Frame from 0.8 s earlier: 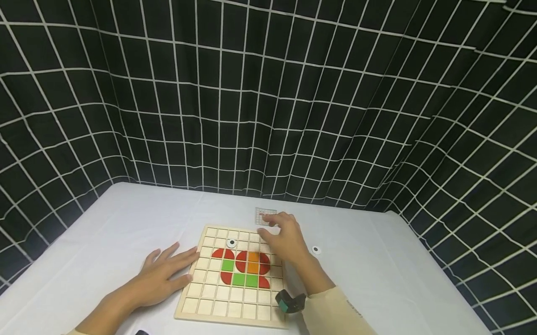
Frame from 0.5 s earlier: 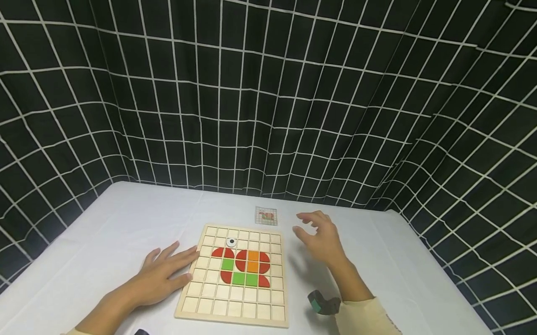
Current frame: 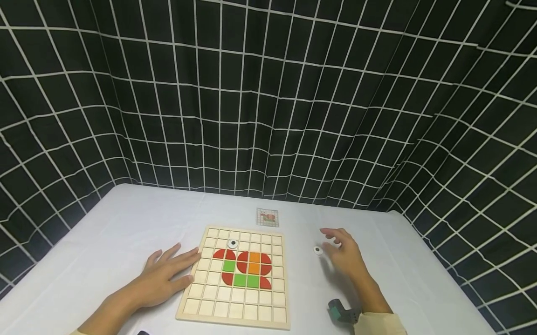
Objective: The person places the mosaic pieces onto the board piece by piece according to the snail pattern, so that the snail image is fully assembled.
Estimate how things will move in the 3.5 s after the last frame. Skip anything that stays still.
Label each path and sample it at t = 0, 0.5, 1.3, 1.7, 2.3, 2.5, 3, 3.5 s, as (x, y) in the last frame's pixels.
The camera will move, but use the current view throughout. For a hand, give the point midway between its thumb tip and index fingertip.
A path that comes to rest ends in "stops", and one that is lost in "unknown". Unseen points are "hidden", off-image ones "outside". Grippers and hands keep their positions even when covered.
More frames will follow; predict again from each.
white round eye mosaic piece with black pupil: (318, 250) (317, 250) (308, 241) (261, 227) (225, 231) (222, 234) (222, 241) (221, 242)
right hand: (329, 237) (324, 246) (310, 243) (266, 230) (228, 232) (225, 236) (225, 242) (224, 243)

